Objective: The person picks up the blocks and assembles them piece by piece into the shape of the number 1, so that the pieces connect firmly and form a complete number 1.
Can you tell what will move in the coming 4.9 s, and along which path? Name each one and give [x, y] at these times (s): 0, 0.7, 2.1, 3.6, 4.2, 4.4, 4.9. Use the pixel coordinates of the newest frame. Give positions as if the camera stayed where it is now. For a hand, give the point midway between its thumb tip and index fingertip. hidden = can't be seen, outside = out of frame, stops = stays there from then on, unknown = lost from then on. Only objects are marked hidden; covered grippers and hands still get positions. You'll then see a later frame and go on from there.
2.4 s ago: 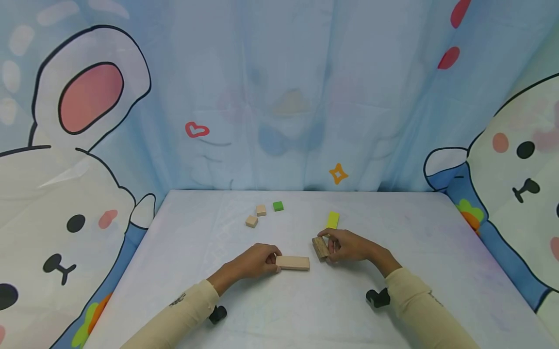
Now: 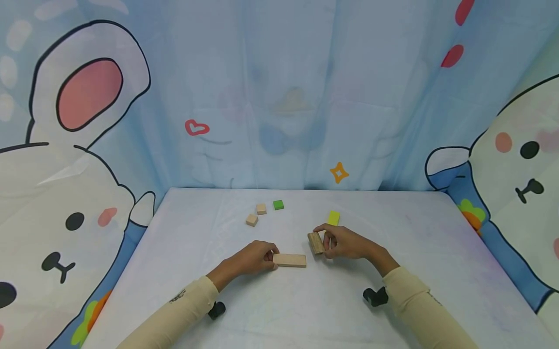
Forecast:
dark brown wooden block: [315, 243] [313, 243] [306, 242] [299, 243] [297, 243] stops
right hand: [333, 241] [330, 241] [323, 241] [315, 241] [313, 241] [312, 241] [309, 242]

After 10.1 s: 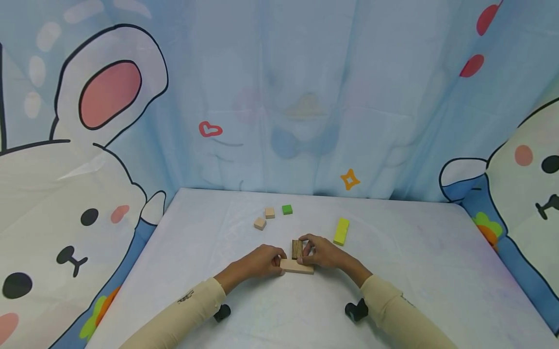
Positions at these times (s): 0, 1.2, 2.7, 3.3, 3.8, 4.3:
right hand: [313, 247] [313, 247] [324, 238] [336, 233] [346, 231] [353, 230]

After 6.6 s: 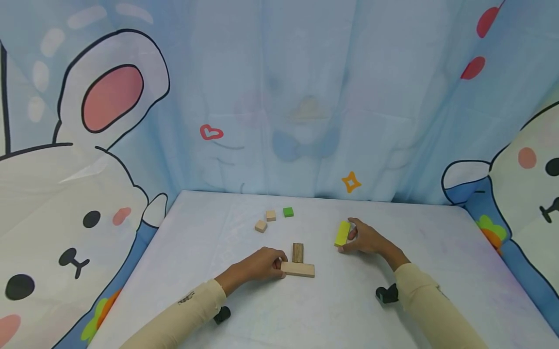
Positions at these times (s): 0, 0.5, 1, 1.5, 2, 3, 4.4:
yellow rectangular block: [342, 234] [342, 234] [343, 234] [343, 233] [343, 233] [339, 235] [326, 235]
right hand: [357, 232] [357, 234] [357, 234] [357, 233] [357, 233] [353, 234] [342, 232]

